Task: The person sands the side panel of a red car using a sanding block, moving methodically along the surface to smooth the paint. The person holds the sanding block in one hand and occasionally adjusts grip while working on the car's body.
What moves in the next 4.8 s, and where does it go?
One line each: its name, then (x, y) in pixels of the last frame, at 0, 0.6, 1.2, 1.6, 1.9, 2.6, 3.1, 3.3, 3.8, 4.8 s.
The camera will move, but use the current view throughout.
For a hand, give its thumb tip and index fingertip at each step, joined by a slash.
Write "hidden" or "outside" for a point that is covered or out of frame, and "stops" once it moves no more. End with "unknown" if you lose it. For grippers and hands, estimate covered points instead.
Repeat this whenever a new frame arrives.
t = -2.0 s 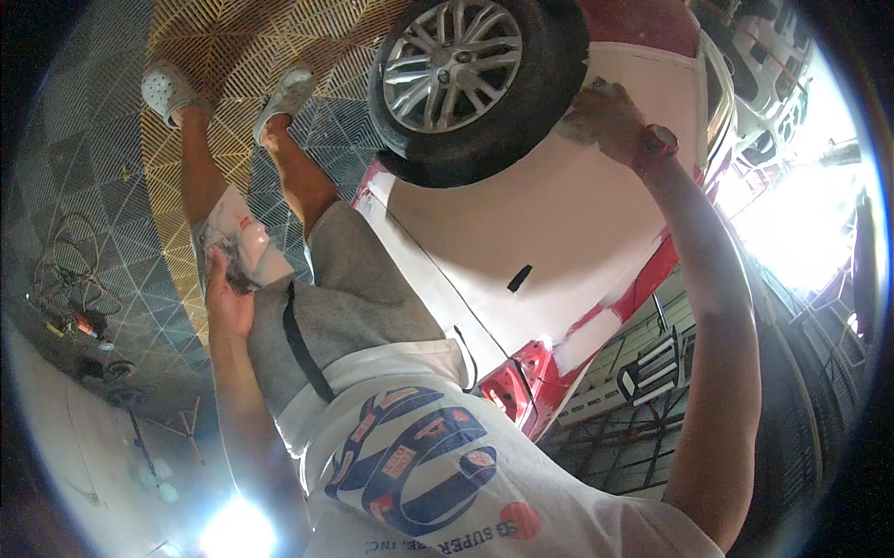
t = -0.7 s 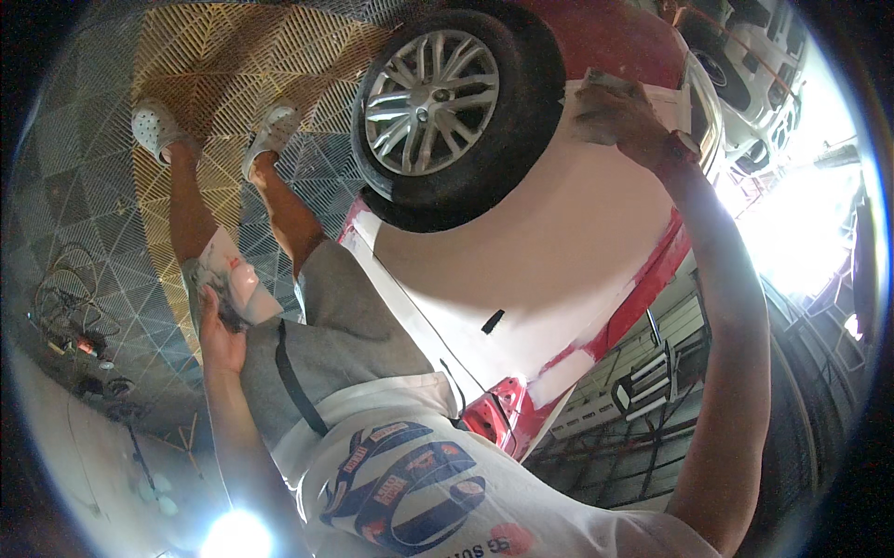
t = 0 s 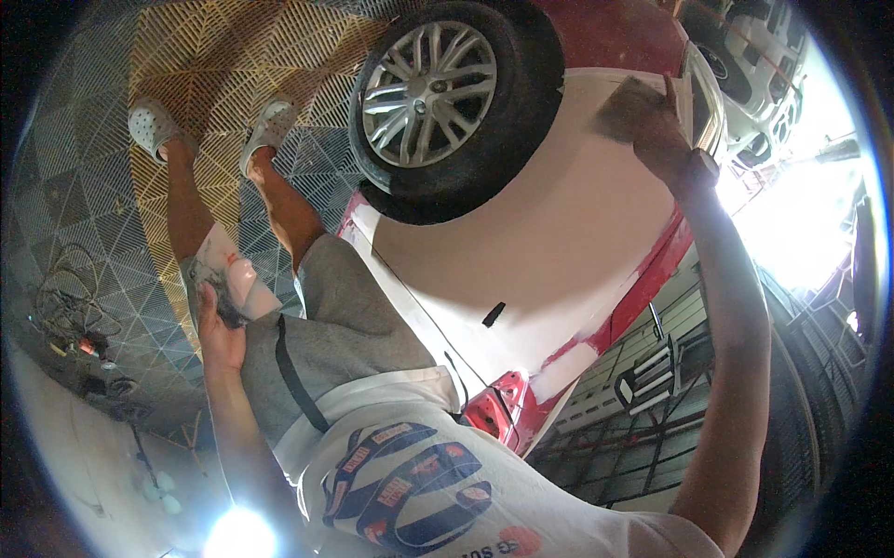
metal plate with a blob of pink filler: (232, 275) (273, 247) (331, 211) (342, 221) (237, 274) (211, 307) (206, 313) stops
flat gray filler spreader: (627, 109) (586, 118) (414, 257) (452, 246) (479, 228) (491, 236) (484, 228) (482, 238) (466, 237) (509, 217)
right hand: (640, 124)/(606, 107) (572, 133)/(556, 114) (442, 296)/(381, 277) (455, 282)/(401, 255) (494, 258)/(441, 237) (480, 253)/(469, 234) (460, 243)/(463, 222) (458, 248)/(461, 226) (450, 248)/(448, 227) (492, 232)/(485, 212)

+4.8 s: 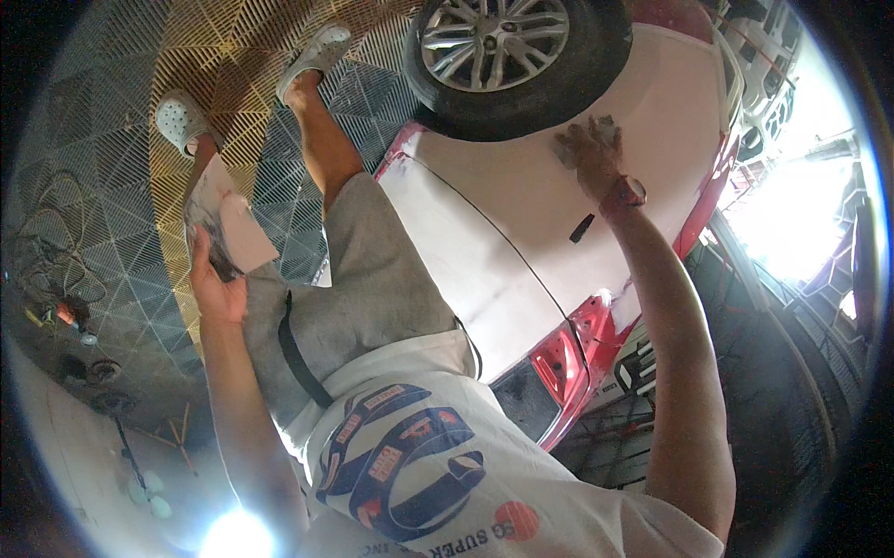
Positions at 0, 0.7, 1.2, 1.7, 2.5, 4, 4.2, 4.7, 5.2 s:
metal plate with a blob of pink filler: (228, 219) (232, 215) (235, 217) (250, 214) (257, 214) (267, 213) (271, 211) (270, 215) (276, 208)
flat gray filler spreader: (587, 141) (586, 145) (573, 163) (603, 113) (594, 118) (622, 86) (631, 109) (647, 70) (670, 101)
left hand: (195, 226)/(205, 209) (201, 223)/(212, 210) (205, 221)/(214, 208) (222, 219)/(229, 207) (232, 216)/(238, 206) (243, 216)/(252, 208) (247, 212)/(256, 202) (246, 215)/(251, 211) (253, 205)/(258, 201)
right hand: (572, 155)/(562, 137) (588, 163)/(563, 140) (561, 176)/(552, 159) (617, 127)/(588, 111) (597, 129)/(578, 113) (640, 102)/(611, 86) (637, 121)/(610, 108) (661, 84)/(632, 71) (671, 115)/(653, 101)

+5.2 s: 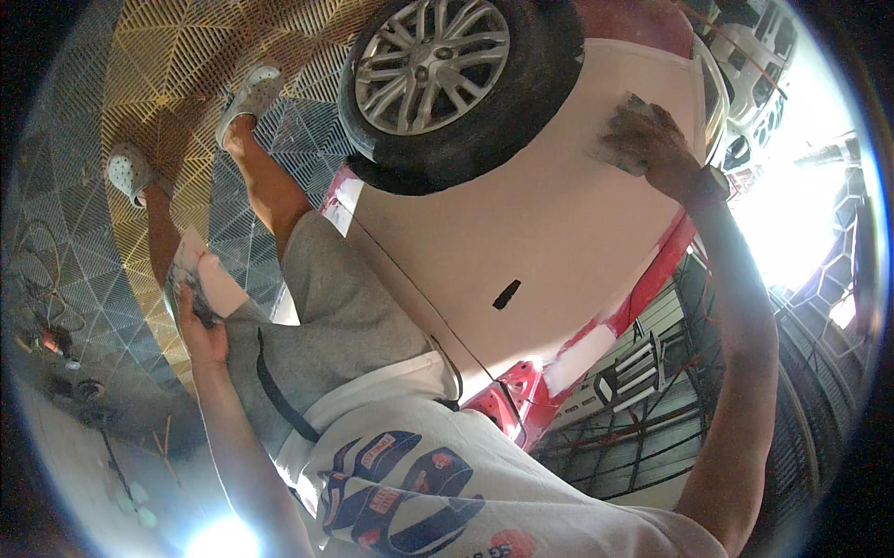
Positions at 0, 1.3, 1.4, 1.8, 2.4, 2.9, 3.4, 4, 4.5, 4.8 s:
metal plate with a blob of pink filler: (203, 278) (202, 283) (203, 282) (324, 176) (235, 248) (207, 267) (196, 279) (285, 263) (193, 244) (198, 281)
flat gray filler spreader: (630, 134) (600, 67) (604, 69) (512, 140) (637, 47) (646, 88) (635, 92) (348, 253) (235, 337) (485, 174)
left hand: (179, 281)/(189, 269) (176, 287)/(183, 278) (177, 284)/(184, 275) (268, 183)/(276, 168) (198, 252)/(208, 231) (177, 275)/(188, 253) (171, 287)/(180, 268) (248, 272)/(239, 230) (156, 275)/(178, 230) (161, 286)/(176, 259)
right hand: (631, 151)/(609, 135) (623, 77)/(593, 64) (628, 81)/(598, 68) (553, 206)/(524, 160) (652, 59)/(630, 35) (657, 92)/(632, 79) (634, 106)/(615, 86) (344, 299)/(291, 272) (277, 375)/(225, 358) (503, 202)/(455, 160)

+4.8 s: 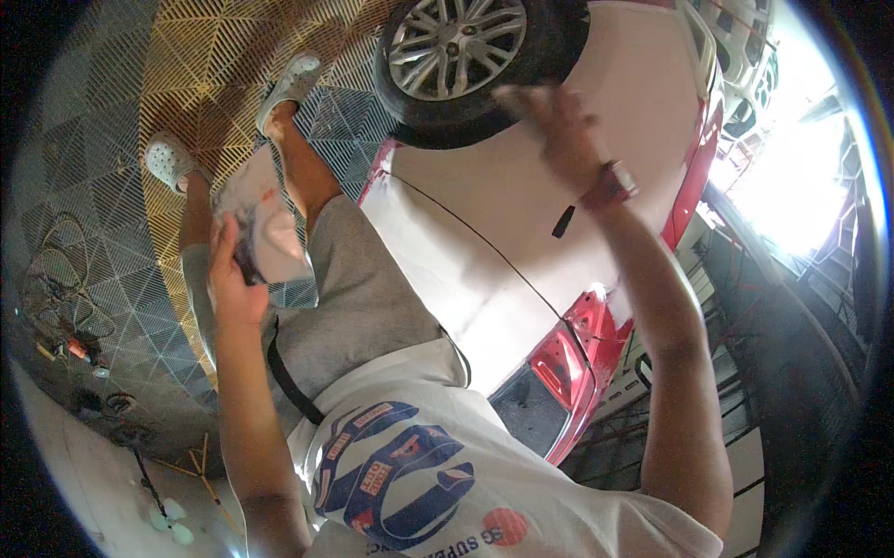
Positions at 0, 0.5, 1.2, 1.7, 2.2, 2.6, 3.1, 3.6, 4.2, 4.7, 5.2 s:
metal plate with a blob of pink filler: (261, 219) (232, 247) (200, 263) (201, 259) (197, 256) (187, 256) (251, 185) (214, 254) (263, 195) (214, 238) (241, 243)
flat gray filler spreader: (531, 106) (589, 95) (504, 174) (591, 104) (545, 135) (492, 185) (307, 240) (587, 141) (322, 251) (573, 22) (596, 17)
left hand: (222, 219)/(236, 203) (202, 248)/(212, 235) (173, 264)/(184, 249) (172, 261)/(184, 249) (169, 257)/(180, 246) (157, 258)/(170, 244) (211, 186)/(225, 171) (185, 249)/(199, 235) (222, 199)/(228, 192) (180, 242)/(193, 222) (208, 247)/(219, 232)
right hand: (549, 131)/(505, 95) (585, 104)/(573, 80) (490, 184)/(489, 159) (585, 119)/(579, 88) (532, 141)/(532, 117) (484, 197)/(477, 175) (330, 266)/(284, 228) (577, 151)/(566, 127) (363, 267)/(313, 221) (578, 25)/(583, 6) outside

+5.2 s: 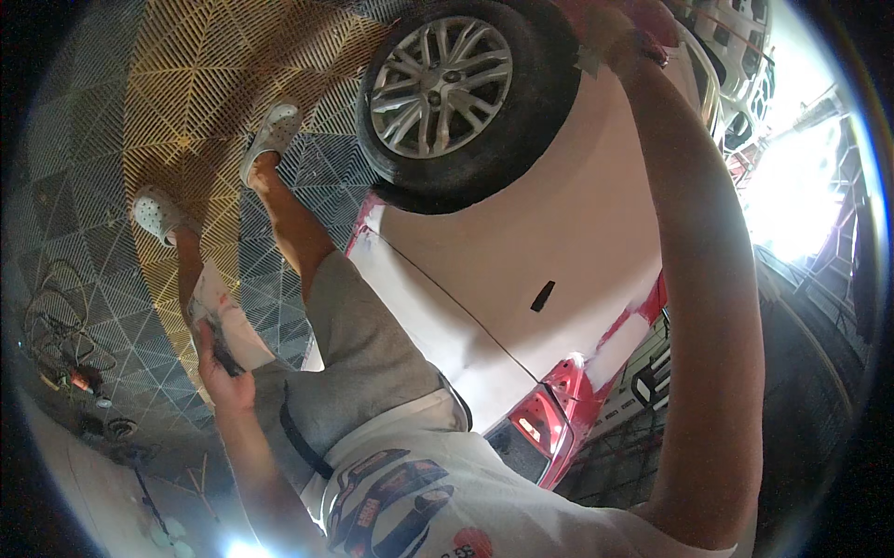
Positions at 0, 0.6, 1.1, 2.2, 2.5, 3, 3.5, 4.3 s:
metal plate with a blob of pink filler: (228, 321) (193, 336) (179, 341) outside hidden hidden hidden hidden
flat gray filler spreader: (590, 57) (550, 158) (482, 204) outside outside outside (658, 518) hidden
left hand: (197, 329)/(206, 308) (165, 349)/(175, 325) (151, 350)/(162, 328) unknown
right hand: (588, 38)/(587, 27) (553, 125)/(553, 124) (493, 183)/(499, 171) (518, 547)/outside outside outside (674, 518)/(710, 468) unknown

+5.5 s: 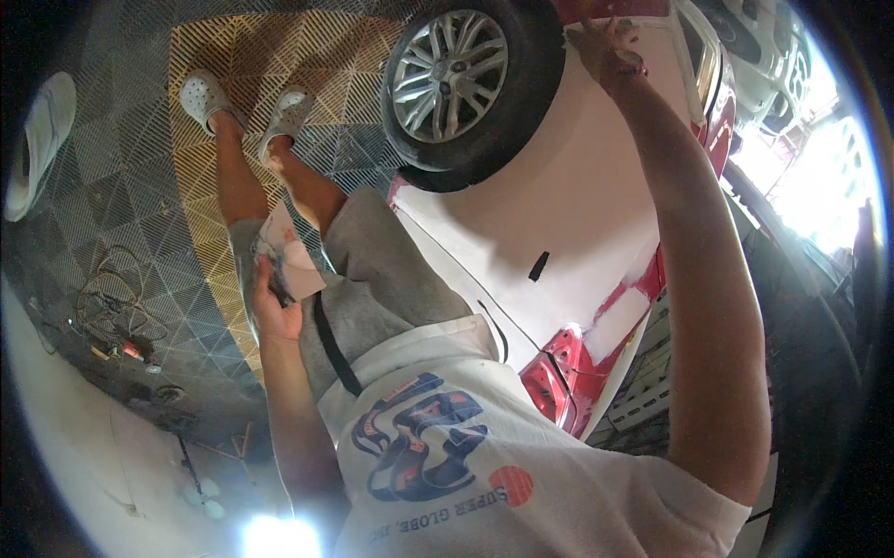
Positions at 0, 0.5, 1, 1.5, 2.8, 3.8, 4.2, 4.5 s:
metal plate with a blob of pink filler: (288, 255) (288, 252) (285, 252) (295, 239) (456, 222) outside hidden hidden
flat gray filler spreader: (595, 36) (589, 79) (563, 146) (609, 99) (609, 160) (553, 267) (468, 356) (419, 386)
left hand: (257, 256)/(268, 242) (259, 258)/(271, 242) (256, 255)/(266, 238) (262, 246)/(272, 229) (419, 191)/(398, 145) unknown
right hand: (580, 41)/(575, 24) (575, 92)/(569, 73) (556, 164)/(540, 139) (613, 114)/(577, 90) (581, 231)/(570, 191) (511, 315)/(578, 250) (391, 404)/(530, 342) (356, 424)/(464, 376)

